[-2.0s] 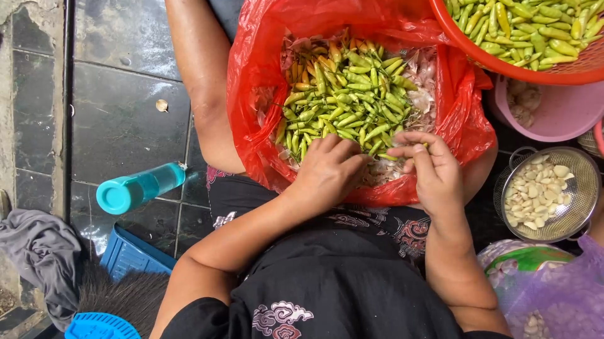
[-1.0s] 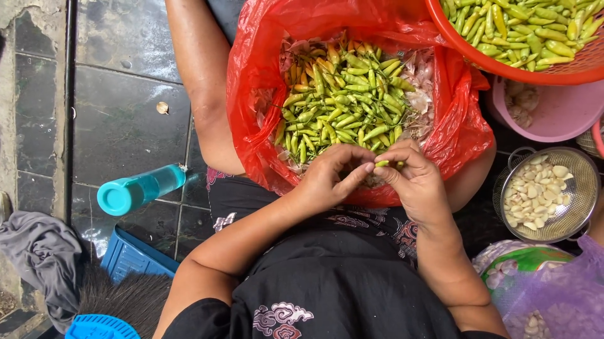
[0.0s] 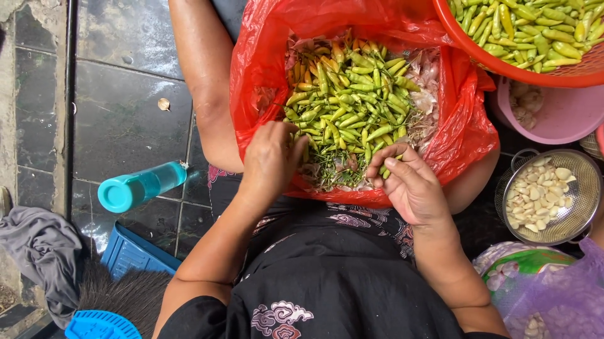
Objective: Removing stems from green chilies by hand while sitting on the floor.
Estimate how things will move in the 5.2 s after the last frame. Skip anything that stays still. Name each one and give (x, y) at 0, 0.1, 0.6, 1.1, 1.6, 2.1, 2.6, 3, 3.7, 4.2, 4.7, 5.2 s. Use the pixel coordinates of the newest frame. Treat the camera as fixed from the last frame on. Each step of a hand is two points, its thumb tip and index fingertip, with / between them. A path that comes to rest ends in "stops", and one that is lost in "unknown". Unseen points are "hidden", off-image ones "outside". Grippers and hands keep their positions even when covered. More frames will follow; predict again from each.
handful of green chilies: (391, 167) (388, 167) (381, 172) (367, 175) (358, 177) (380, 175) (367, 171) (358, 174) (388, 168) (369, 172) (367, 170) (382, 167)
left hand: (308, 138)/(296, 130) (299, 137)/(283, 132) (302, 147)/(293, 142) (336, 165)/(336, 168) (334, 169)/(337, 176) (315, 159)/(302, 156) (339, 174)/(337, 167) (337, 179)/(334, 180) (345, 150)/(345, 148) (353, 170)/(354, 165) (350, 175)/(351, 173) (340, 149)/(327, 147)
right hand: (389, 160)/(384, 154) (386, 162)/(380, 155) (374, 168)/(369, 160) (355, 175)/(353, 167) (351, 175)/(346, 171) (394, 153)/(381, 163) (349, 172)/(349, 163) (355, 168)/(351, 165) (400, 155)/(392, 151) (360, 167)/(355, 161) (359, 172)/(357, 164) (395, 161)/(386, 153)

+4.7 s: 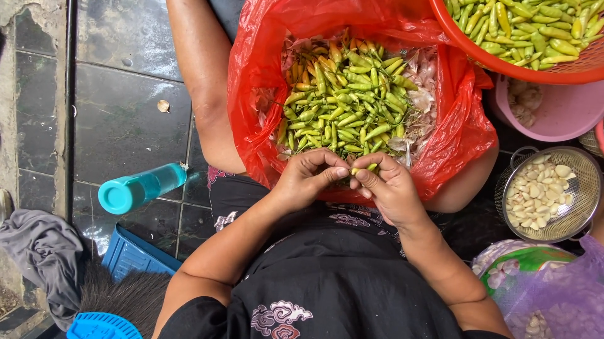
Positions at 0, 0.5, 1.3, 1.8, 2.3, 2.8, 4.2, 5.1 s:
handful of green chilies: (366, 170) (381, 167) (368, 168) (384, 162) (380, 166) (391, 165) (415, 168) (390, 167)
left hand: (349, 175)/(349, 173) (339, 150)/(325, 147) (345, 167)/(347, 166) (350, 173)/(348, 171) (359, 170)/(354, 165) (363, 180)/(359, 174) (371, 161)/(360, 160) (366, 168)/(364, 168)
right hand: (358, 172)/(355, 164) (393, 161)/(384, 153) (367, 161)/(362, 155) (391, 150)/(384, 154) (388, 153)/(380, 154) (397, 154)/(392, 155) (425, 166)/(423, 152) (388, 158)/(382, 155)

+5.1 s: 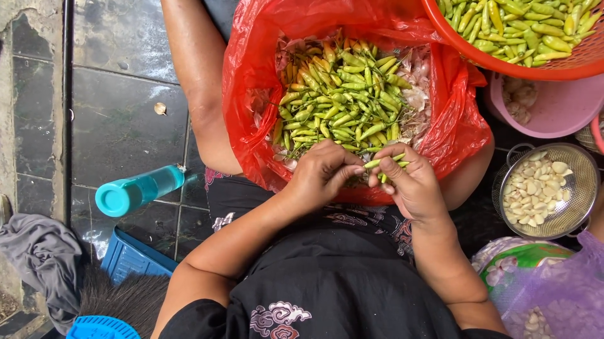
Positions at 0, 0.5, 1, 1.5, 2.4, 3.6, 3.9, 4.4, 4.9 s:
handful of green chilies: (387, 167) (408, 163) (392, 170) (373, 176) (388, 170) (364, 185) (367, 187) (390, 176) (378, 179)
left hand: (363, 167)/(361, 167) (369, 150)/(366, 151) (362, 172)/(362, 165) (350, 182)/(346, 182) (285, 137)/(281, 120) (339, 178)/(338, 173) (337, 178)/(335, 180) (340, 179)/(340, 159) (321, 156)/(314, 153)
right hand: (385, 158)/(379, 154) (416, 147)/(412, 145) (375, 169)/(377, 161) (366, 171)/(362, 169) (396, 152)/(386, 154) (343, 193)/(347, 176) (343, 195)/(347, 181) (393, 168)/(377, 159) (375, 168)/(369, 162)

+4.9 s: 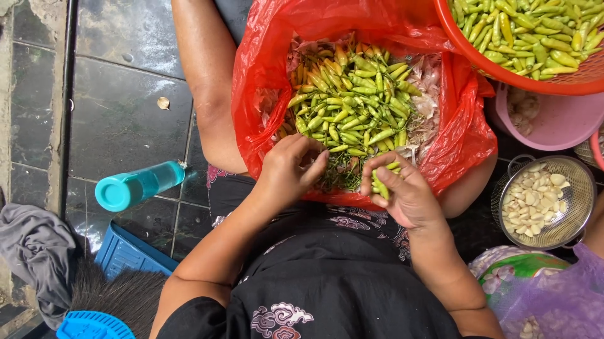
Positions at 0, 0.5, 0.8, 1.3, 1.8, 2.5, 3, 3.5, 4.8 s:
handful of green chilies: (382, 181) (371, 182) (379, 179) (391, 175) (372, 174) (386, 179) (387, 177) (375, 177) (384, 175)
left hand: (326, 156)/(320, 152) (342, 172)/(342, 173) (343, 178)/(343, 176) (345, 147)/(336, 146) (348, 160)/(347, 158) (336, 159)/(337, 169) (286, 147)/(294, 141) (304, 150)/(303, 144) (337, 169)/(343, 154)
right hand: (380, 170)/(373, 164) (356, 179)/(354, 168) (375, 170)/(367, 165) (417, 145)/(390, 159) (356, 180)/(361, 163) (376, 174)/(374, 168) (410, 142)/(383, 158) (391, 145)/(371, 159) (397, 153)/(384, 153)

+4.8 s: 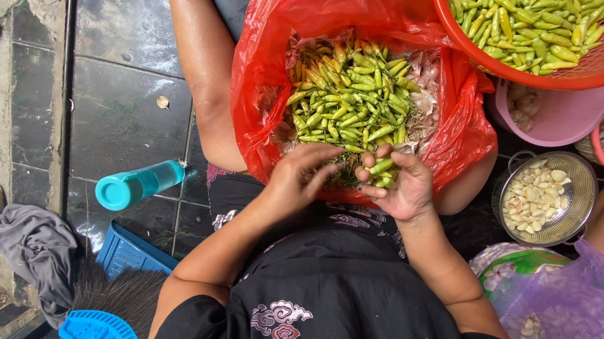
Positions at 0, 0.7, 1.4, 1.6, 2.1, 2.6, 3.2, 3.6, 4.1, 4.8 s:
handful of green chilies: (383, 173) (378, 178) (362, 179) (366, 179) (367, 179) (390, 179) (366, 177) (366, 177) (420, 154) hidden
left hand: (336, 167)/(341, 153) (306, 160)/(306, 151) (337, 171)/(333, 171) (335, 171)/(333, 172) (340, 176)/(337, 181) (315, 151)/(301, 152) (320, 162)/(317, 162) (333, 165)/(335, 169) (337, 176)/(336, 163) (302, 132)/(301, 127)
right hand: (396, 151)/(383, 152) (380, 157)/(372, 160) (343, 179)/(347, 168) (348, 176)/(352, 165) (362, 166)/(356, 163) (399, 158)/(382, 161) (346, 175)/(342, 161) (351, 174)/(349, 168) (403, 147)/(396, 139) (529, 46)/(544, 24)

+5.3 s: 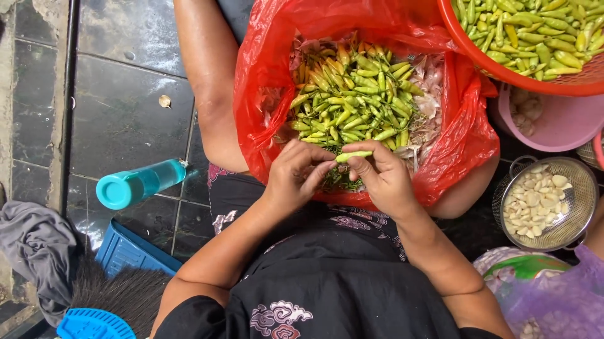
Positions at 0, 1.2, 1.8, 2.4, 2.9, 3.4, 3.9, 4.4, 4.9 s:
small bunch of green chilies: (354, 156) (373, 161) (350, 174) (363, 174) (367, 175) (365, 178) (359, 175) stops
left hand: (335, 163)/(334, 158) (312, 140)/(308, 137) (333, 171)/(330, 184) (346, 187)/(343, 176) (301, 140)/(288, 131) (302, 146)/(299, 148) (339, 176)/(335, 174) (341, 179)/(343, 175) (341, 177)/(344, 175)
right hand: (351, 157)/(342, 147) (363, 161)/(356, 155) (351, 174)/(346, 168) (371, 161)/(362, 159) (375, 161)/(369, 164) (366, 163)/(363, 159) (351, 174)/(350, 169) stops

